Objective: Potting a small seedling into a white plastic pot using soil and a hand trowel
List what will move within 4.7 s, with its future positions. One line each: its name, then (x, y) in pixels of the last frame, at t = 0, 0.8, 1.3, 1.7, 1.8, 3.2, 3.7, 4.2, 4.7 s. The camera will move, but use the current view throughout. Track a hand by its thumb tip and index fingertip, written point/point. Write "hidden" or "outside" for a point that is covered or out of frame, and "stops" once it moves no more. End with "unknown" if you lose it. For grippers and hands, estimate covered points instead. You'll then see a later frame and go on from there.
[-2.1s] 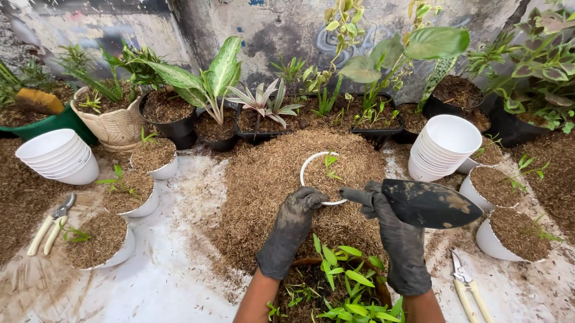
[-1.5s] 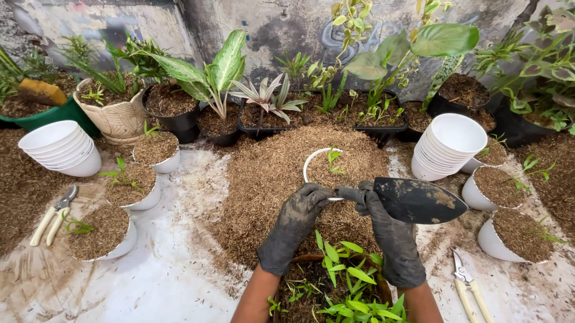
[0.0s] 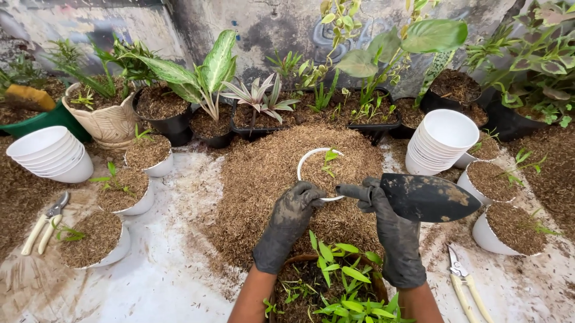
black hand trowel: (413, 196) (405, 196) (404, 197) (409, 198) (401, 197) (407, 194) (415, 196) (400, 196) (405, 195)
left hand: (322, 196)/(318, 193) (323, 197)/(324, 197) (312, 186)/(323, 192) (321, 196)/(322, 193) (318, 192)/(321, 192) (329, 201)/(327, 198) (326, 199)/(320, 195) (313, 206)/(332, 192) (330, 204)/(331, 197)
right hand: (372, 184)/(360, 187) (371, 186)/(362, 192) (373, 188)/(367, 190) (375, 191)/(372, 188) (372, 191)/(369, 188) (374, 185)/(375, 179) (371, 188)/(372, 183) (362, 188)/(363, 183) (374, 181)/(366, 177)

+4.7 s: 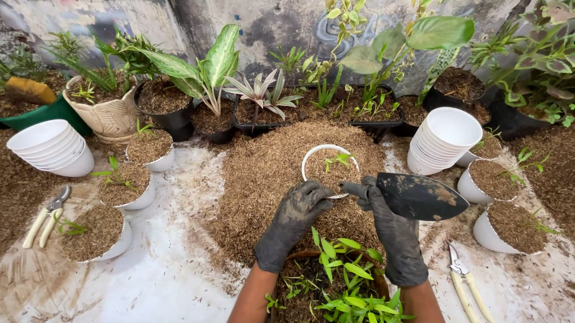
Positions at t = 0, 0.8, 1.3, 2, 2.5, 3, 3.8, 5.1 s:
black hand trowel: (409, 195) (415, 198) (416, 196) (415, 198) (399, 199) (407, 198) (410, 193) (424, 187)
left hand: (333, 203)/(334, 196) (323, 202)/(328, 195) (324, 200)/(327, 196) (321, 196)/(325, 191) (325, 198)/(325, 194) (329, 203)/(324, 192) (326, 204)/(320, 188) (324, 199)/(320, 194)
right hand: (377, 181)/(369, 176) (380, 182)/(378, 174) (383, 188)/(372, 183) (381, 191)/(373, 185) (376, 193)/(369, 186) (381, 194)/(375, 187) (381, 190)/(376, 183) (387, 191)/(384, 183)

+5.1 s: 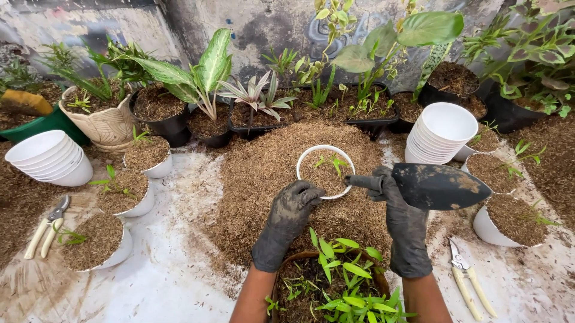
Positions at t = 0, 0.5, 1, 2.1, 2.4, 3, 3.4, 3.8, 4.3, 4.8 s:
black hand trowel: (423, 185) (424, 183) (418, 183) (432, 187) (435, 192) (418, 195) (411, 198) (401, 198) (394, 200) (405, 198)
left hand: (323, 199)/(320, 195) (326, 200)/(321, 193) (328, 203)/(324, 200) (321, 201)/(318, 187) (319, 199)/(332, 192) (325, 202)/(321, 192) (319, 201)/(330, 191) (312, 200)/(319, 189) (287, 199)/(318, 192) (304, 200)/(320, 190)
right hand: (385, 190)/(383, 182) (384, 187)/(382, 178) (384, 183)/(382, 175) (404, 175)/(391, 177) (394, 181)/(393, 177) (370, 184)/(385, 179) (370, 191)/(374, 182) (365, 193)/(366, 182) (353, 196)/(359, 179) (367, 192)/(367, 183)

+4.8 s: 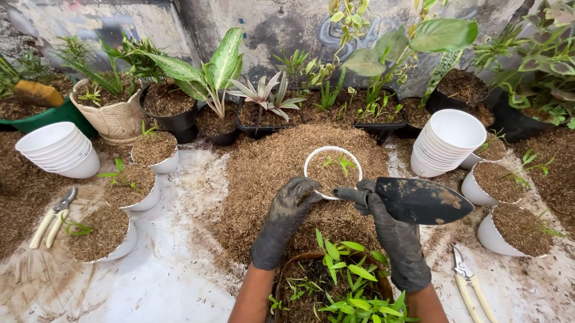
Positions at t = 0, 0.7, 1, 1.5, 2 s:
left hand: (307, 198)/(325, 188) (302, 195)/(324, 188) (319, 193)/(312, 183) (328, 203)/(329, 198) (327, 199)/(332, 194)

